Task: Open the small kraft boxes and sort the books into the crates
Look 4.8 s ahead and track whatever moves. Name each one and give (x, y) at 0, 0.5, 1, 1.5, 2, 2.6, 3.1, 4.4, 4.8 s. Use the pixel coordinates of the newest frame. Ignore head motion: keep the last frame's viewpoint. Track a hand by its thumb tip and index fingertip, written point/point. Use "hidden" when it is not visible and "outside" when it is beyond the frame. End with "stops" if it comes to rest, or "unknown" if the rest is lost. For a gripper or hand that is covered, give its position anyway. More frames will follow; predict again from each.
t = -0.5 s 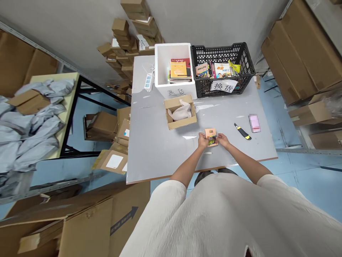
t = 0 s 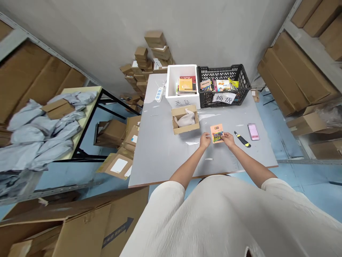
small peach-colored book: (217, 133) (211, 130) (214, 131) (213, 128) (213, 131) (213, 125) (214, 107) (205, 85) (205, 85)
left hand: (211, 137)/(210, 135) (212, 127)/(212, 130) (211, 130)/(210, 131) (214, 126)/(213, 129) (211, 127)/(210, 129) (211, 134)/(210, 135) (211, 117)/(209, 115) (204, 105)/(203, 102) (191, 117)/(190, 114)
right hand: (220, 135)/(221, 135) (215, 135)/(212, 133) (220, 133)/(221, 131) (215, 135)/(213, 133) (220, 134)/(220, 130) (218, 132)/(219, 130) (218, 113)/(219, 114) (210, 103)/(211, 101) (203, 115)/(203, 114)

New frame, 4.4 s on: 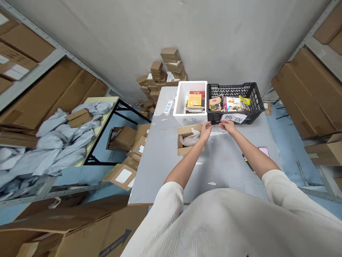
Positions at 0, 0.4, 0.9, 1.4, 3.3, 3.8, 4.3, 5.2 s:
opened kraft box with wrapping: (189, 140) (191, 139) (194, 139) (191, 144) (134, 167) stops
left hand: (213, 126)/(212, 122) (198, 138)/(197, 134) (184, 148)/(179, 144) (180, 155)/(176, 148) (101, 186)/(96, 178) (105, 202)/(99, 196) (79, 232)/(72, 227) outside
right hand: (220, 123)/(220, 121) (210, 136)/(211, 134) (203, 145)/(203, 142) (198, 152)/(198, 150) (123, 169)/(130, 162) (120, 183)/(124, 177) (80, 218)/(90, 211) outside

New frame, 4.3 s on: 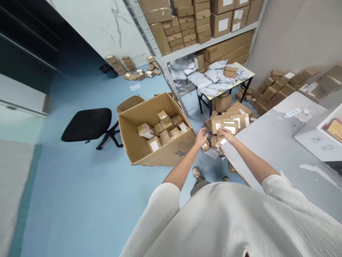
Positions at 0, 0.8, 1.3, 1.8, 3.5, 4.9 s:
taped kraft box with white label: hidden (175, 140) (175, 140) (176, 141) (170, 136) (188, 112)
left hand: (208, 134)/(206, 128) (166, 137)/(165, 133) (163, 138)/(162, 136) (169, 142)/(169, 141) (168, 139)/(167, 138) (189, 113)/(189, 106)
right hand: (217, 129)/(218, 130) (173, 131)/(174, 131) (175, 131)/(174, 131) (178, 136)/(178, 137) (174, 131)/(175, 132) (204, 109)/(206, 106)

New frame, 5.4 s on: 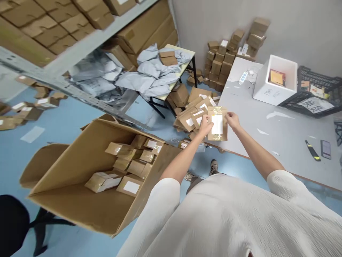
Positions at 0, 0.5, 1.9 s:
taped kraft box with white label: (217, 124) (233, 121) (227, 123)
left hand: (211, 125)/(209, 118) (227, 121)/(228, 113) (136, 164)/(134, 160)

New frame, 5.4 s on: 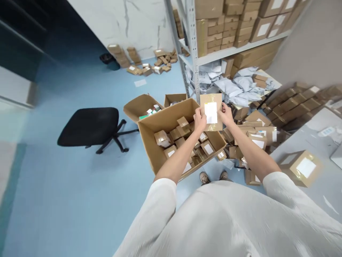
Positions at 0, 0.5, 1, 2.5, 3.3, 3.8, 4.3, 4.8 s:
taped kraft box with white label: (211, 112) (261, 131) (284, 154) (309, 163) stops
left hand: (204, 117)/(202, 109) (258, 129)/(257, 123) (289, 151)/(288, 146) (212, 140)/(213, 138) (187, 142)/(187, 139) (185, 134)/(182, 131) (184, 128)/(178, 126) (185, 131)/(180, 125)

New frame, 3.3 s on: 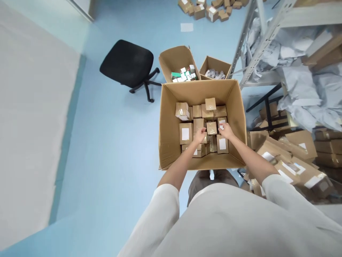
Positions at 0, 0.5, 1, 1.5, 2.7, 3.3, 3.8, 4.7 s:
small taped kraft box: (211, 104) (211, 104) (209, 106) (211, 112) (338, 237) (325, 244) (340, 255) outside
left hand: (205, 133)/(206, 129) (207, 120)/(205, 114) (209, 113)/(204, 107) (208, 119)/(206, 110) (313, 233)/(339, 226) (311, 232)/(315, 226) (320, 240)/(328, 235) (341, 253)/outside
right hand: (219, 129)/(218, 125) (213, 116)/(214, 110) (211, 115)/(214, 107) (214, 120)/(213, 114) (325, 239)/(337, 232) (315, 253)/(316, 244) outside/(328, 256) outside

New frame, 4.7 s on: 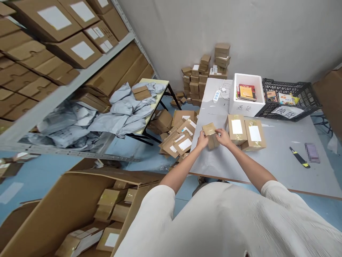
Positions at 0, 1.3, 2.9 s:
small taped kraft box: (210, 136) (202, 140) (203, 137)
left hand: (209, 137)/(206, 131) (200, 143)/(200, 134) (236, 137)/(232, 130)
right hand: (216, 135)/(213, 131) (208, 139)/(207, 137) (237, 139)/(237, 134)

